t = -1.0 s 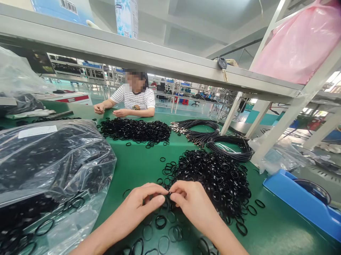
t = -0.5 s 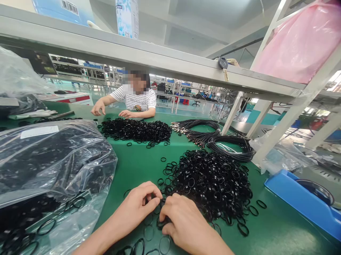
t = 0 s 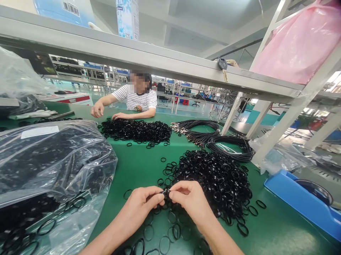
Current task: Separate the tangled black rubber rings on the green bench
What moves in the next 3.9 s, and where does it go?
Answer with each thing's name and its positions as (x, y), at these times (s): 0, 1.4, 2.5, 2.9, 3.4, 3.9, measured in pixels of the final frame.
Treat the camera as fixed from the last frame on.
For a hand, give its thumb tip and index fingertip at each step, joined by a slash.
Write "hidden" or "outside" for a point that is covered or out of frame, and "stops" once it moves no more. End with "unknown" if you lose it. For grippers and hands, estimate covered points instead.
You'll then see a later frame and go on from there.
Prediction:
small clump of black rubber rings: hidden hidden (166, 192) (165, 196) (166, 200) (165, 192)
left hand: (164, 195)/(166, 204) (154, 185)/(156, 187) (162, 194)/(164, 190) (162, 195)/(162, 202) (167, 197)/(163, 211) (163, 188)/(161, 200)
right hand: (171, 194)/(168, 197) (171, 211)/(163, 206) (174, 192)/(168, 191) (170, 198)/(169, 195) (170, 198)/(167, 195) (171, 192)/(170, 188)

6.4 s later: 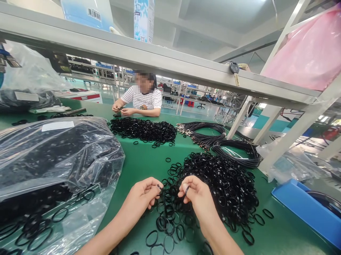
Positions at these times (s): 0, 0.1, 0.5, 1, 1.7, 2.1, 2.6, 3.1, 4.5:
small clump of black rubber rings: (186, 191) (181, 196) (177, 201) (175, 200) hidden hidden hidden hidden hidden
black rubber ring: hidden hidden hidden hidden hidden (176, 210) (178, 201) (175, 200) (169, 202)
left hand: (163, 187)/(164, 192) (163, 189)/(165, 192) (161, 199)/(172, 199) (168, 200)/(172, 205) (156, 197)/(165, 193) (163, 192)/(168, 198) (170, 197)/(170, 201) (173, 201)/(172, 208) (161, 200)/(162, 206)
right hand: (182, 187)/(181, 189) (181, 193)/(178, 194) (179, 204)/(174, 207) (173, 197)/(173, 199) (194, 199)/(177, 197) (180, 209)/(173, 213) (173, 200)/(174, 198) (177, 200)/(174, 194) (178, 202)/(170, 204)

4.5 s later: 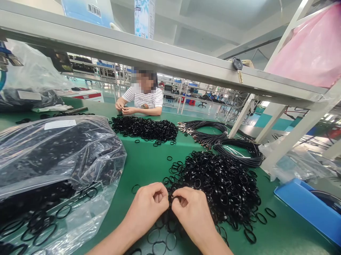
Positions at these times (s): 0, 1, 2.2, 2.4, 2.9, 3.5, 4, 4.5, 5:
tangled bunch of black rubber rings: hidden hidden hidden hidden (174, 196) (175, 196) (183, 197) (186, 195) (190, 195)
left hand: (162, 198)/(164, 204) (162, 182)/(164, 187) (158, 189)/(168, 187) (160, 188)/(168, 190) (174, 191)/(175, 198) (174, 195)/(175, 193) (170, 189)/(172, 188) (169, 191)/(169, 197) (171, 187)/(170, 193)
right hand: (180, 200)/(171, 202) (187, 239)/(180, 245) (175, 210)/(165, 202) outside (184, 200)/(175, 191) (178, 197)/(175, 190) (179, 196)/(179, 191) (183, 197)/(182, 191) (187, 194)/(182, 187)

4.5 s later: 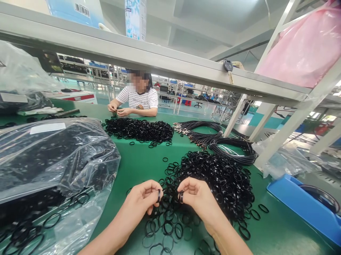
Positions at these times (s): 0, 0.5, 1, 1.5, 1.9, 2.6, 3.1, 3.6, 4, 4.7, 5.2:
tangled bunch of black rubber rings: (181, 197) (184, 196) (178, 203) (181, 198) (183, 196) (176, 198) (170, 199) hidden hidden hidden hidden
small clump of black rubber rings: hidden hidden hidden hidden hidden hidden hidden hidden hidden (165, 200) (155, 193)
left hand: (163, 193)/(164, 199) (166, 189)/(165, 196) (160, 187)/(160, 191) (162, 192)/(164, 197) (158, 190)/(161, 194) (174, 204)/(175, 204) (165, 194)/(166, 202) (155, 192)/(169, 198) (147, 182)/(156, 186) (170, 197)/(177, 196) (161, 181)/(163, 192)
right hand: (178, 198)/(177, 193) (182, 196)/(177, 188) (177, 203)/(176, 202) (178, 198)/(177, 197) (185, 196)/(178, 196) (184, 200)/(174, 194) (180, 197)/(169, 197) (193, 190)/(182, 202) (159, 223)/(149, 226) (170, 202)/(167, 199) (174, 200)/(174, 189)

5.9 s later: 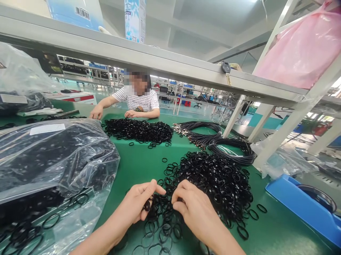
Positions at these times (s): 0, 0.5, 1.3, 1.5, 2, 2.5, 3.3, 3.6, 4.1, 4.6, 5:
black rubber ring: hidden (170, 197) (179, 197) (176, 200) (175, 197) (183, 199) hidden hidden hidden hidden hidden
left hand: (160, 180)/(165, 194) (167, 189)/(169, 193) (163, 187)/(165, 188) (170, 193)/(169, 200) (167, 188)/(166, 194) (162, 183)/(161, 187) (161, 195)/(170, 187) (165, 201)/(173, 202) (167, 199)/(169, 204) (168, 204)/(169, 209) (165, 204)/(171, 209)
right hand: (175, 207)/(173, 211) (179, 195)/(173, 193) (176, 195)/(177, 197) (173, 199)/(174, 201) (175, 198)/(174, 200) (182, 199)/(177, 198) (174, 205)/(171, 203) (173, 205)/(171, 201) (174, 200)/(174, 197) (176, 200)/(169, 207) (175, 198)/(171, 207)

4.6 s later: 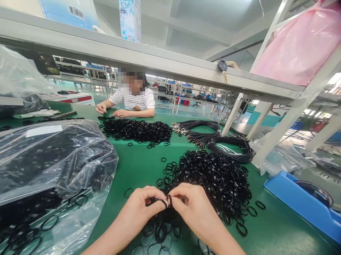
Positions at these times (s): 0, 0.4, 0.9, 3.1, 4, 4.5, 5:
left hand: (167, 203)/(168, 208) (164, 203)/(170, 208) (160, 203)/(168, 205) (143, 179)/(150, 179) (166, 197)/(169, 196) (165, 195)/(167, 199) (168, 196)/(167, 196)
right hand: (175, 199)/(167, 206) (173, 198)/(169, 206) (174, 201)/(172, 208) outside (170, 195)/(171, 194) (169, 197)/(172, 195) (174, 195)/(176, 195)

